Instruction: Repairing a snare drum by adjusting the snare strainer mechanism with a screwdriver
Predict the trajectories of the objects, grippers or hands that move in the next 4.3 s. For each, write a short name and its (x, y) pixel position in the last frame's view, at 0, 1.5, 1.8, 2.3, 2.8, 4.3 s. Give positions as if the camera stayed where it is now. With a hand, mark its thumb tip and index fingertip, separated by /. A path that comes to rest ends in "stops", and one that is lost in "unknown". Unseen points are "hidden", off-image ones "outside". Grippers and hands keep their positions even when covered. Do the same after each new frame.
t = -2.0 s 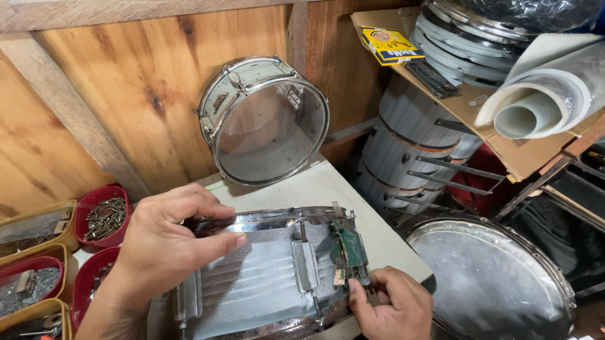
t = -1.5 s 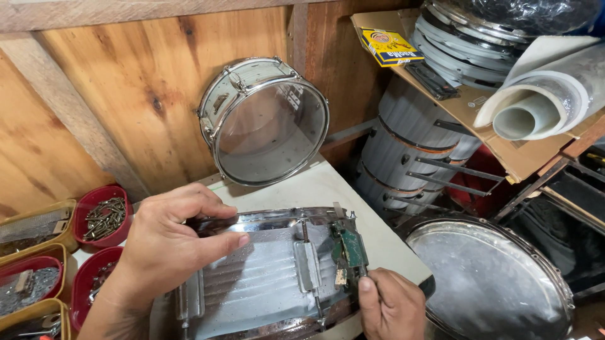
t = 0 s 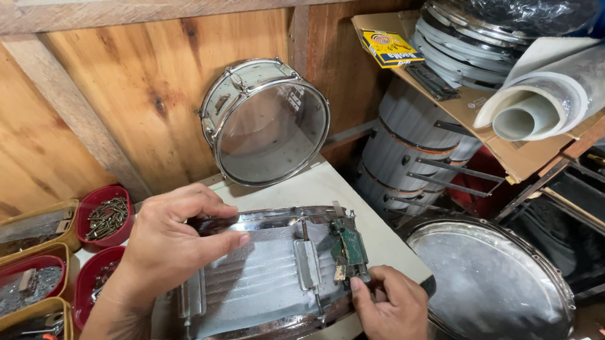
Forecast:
silver snare drum with green strainer: (259, 273) (263, 272) (264, 272) (264, 275) (272, 290) (278, 284)
left hand: (242, 242)/(234, 220) (246, 241)/(240, 219) (249, 240)/(241, 218) (245, 244)/(239, 223) (263, 260)/(255, 244) (325, 316)/(314, 302)
right hand: (357, 284)/(367, 282) (359, 281)/(370, 275) (362, 278)/(364, 279) (361, 282)/(360, 283) (378, 295)/(378, 291) (404, 333)/(408, 299)

